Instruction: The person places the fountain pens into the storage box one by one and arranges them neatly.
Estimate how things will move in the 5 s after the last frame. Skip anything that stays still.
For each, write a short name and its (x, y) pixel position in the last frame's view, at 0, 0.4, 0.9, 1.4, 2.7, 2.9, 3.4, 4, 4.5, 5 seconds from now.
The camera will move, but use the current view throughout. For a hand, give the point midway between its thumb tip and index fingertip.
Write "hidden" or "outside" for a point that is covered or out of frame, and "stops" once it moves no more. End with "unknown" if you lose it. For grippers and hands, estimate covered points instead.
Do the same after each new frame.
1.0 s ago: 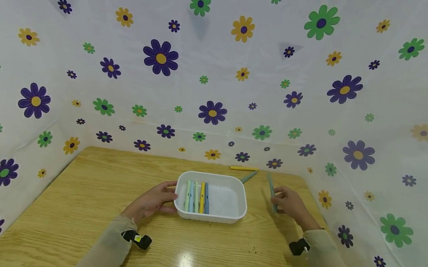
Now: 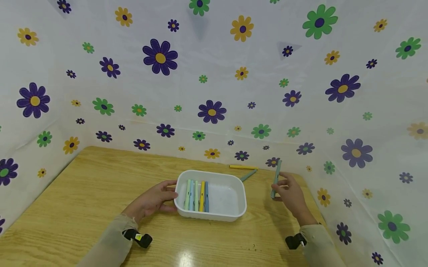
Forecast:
gray-green fountain pen: (276, 179) (277, 180) (274, 181) (266, 180) (227, 189) (224, 192) (216, 195) (214, 196) stops
right hand: (274, 176) (276, 174) (273, 175) (265, 174) (227, 185) (224, 187) (217, 193) (215, 196) (213, 197) (216, 194)

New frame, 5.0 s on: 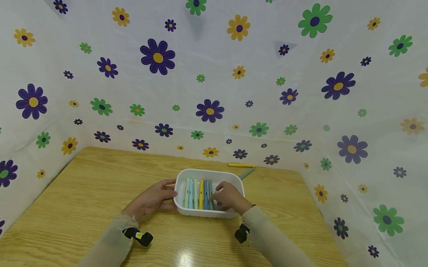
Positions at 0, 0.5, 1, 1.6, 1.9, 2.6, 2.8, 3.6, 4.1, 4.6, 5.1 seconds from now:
gray-green fountain pen: (246, 174) (246, 174) (246, 174) (245, 175) (243, 176) (255, 190) (259, 194) (259, 195) (262, 198) (271, 198) (274, 188)
right hand: (215, 192) (247, 176) (264, 176) (246, 173) (241, 175) (251, 192) (256, 196) (261, 190) (261, 197) (270, 196) (272, 184)

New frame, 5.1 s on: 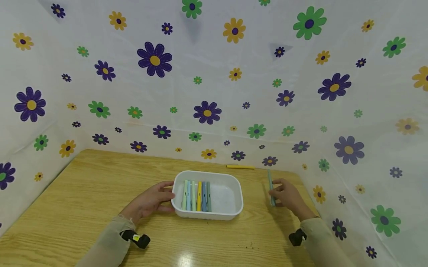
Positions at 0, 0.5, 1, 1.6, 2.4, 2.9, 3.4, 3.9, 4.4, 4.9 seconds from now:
gray-green fountain pen: (272, 189) (276, 181) (275, 182) (275, 184) (260, 180) (238, 181) (223, 186) (217, 192) (214, 195) (213, 196)
right hand: (270, 185) (273, 177) (273, 178) (273, 180) (258, 177) (238, 178) (223, 185) (217, 194) (216, 199) (216, 199)

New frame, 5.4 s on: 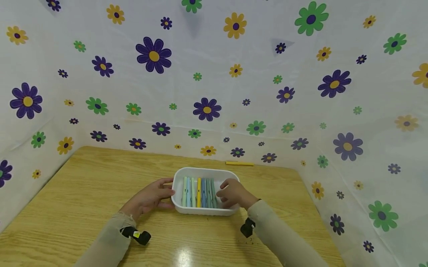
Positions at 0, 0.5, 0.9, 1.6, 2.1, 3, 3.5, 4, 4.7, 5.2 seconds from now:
yellow fountain pen: (239, 163) (239, 163) (239, 163) (239, 163) (238, 163) (242, 174) (250, 187) (250, 188) (257, 198) (254, 195)
right hand: (220, 190) (245, 174) (254, 171) (248, 167) (242, 165) (247, 178) (253, 186) (248, 182) (257, 185) (255, 188)

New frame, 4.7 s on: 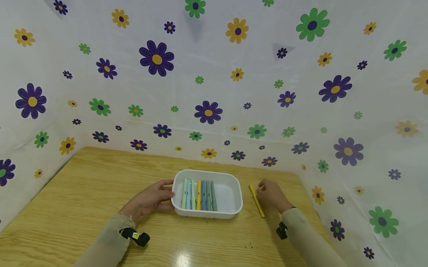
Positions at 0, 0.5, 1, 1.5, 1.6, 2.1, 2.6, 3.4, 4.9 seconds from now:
yellow fountain pen: (257, 201) (254, 198) (257, 190) (254, 189) (252, 188) (253, 189) (251, 191) (261, 193) (264, 175)
right hand: (257, 188) (256, 191) (261, 198) (259, 196) (258, 196) (257, 196) (254, 191) (261, 195) (263, 174)

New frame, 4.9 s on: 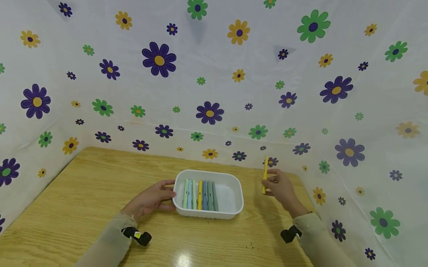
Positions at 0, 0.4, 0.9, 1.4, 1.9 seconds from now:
yellow fountain pen: (265, 176) (261, 177) (253, 177) (236, 181) (225, 188)
right hand: (264, 175) (261, 177) (252, 177) (236, 181) (226, 190)

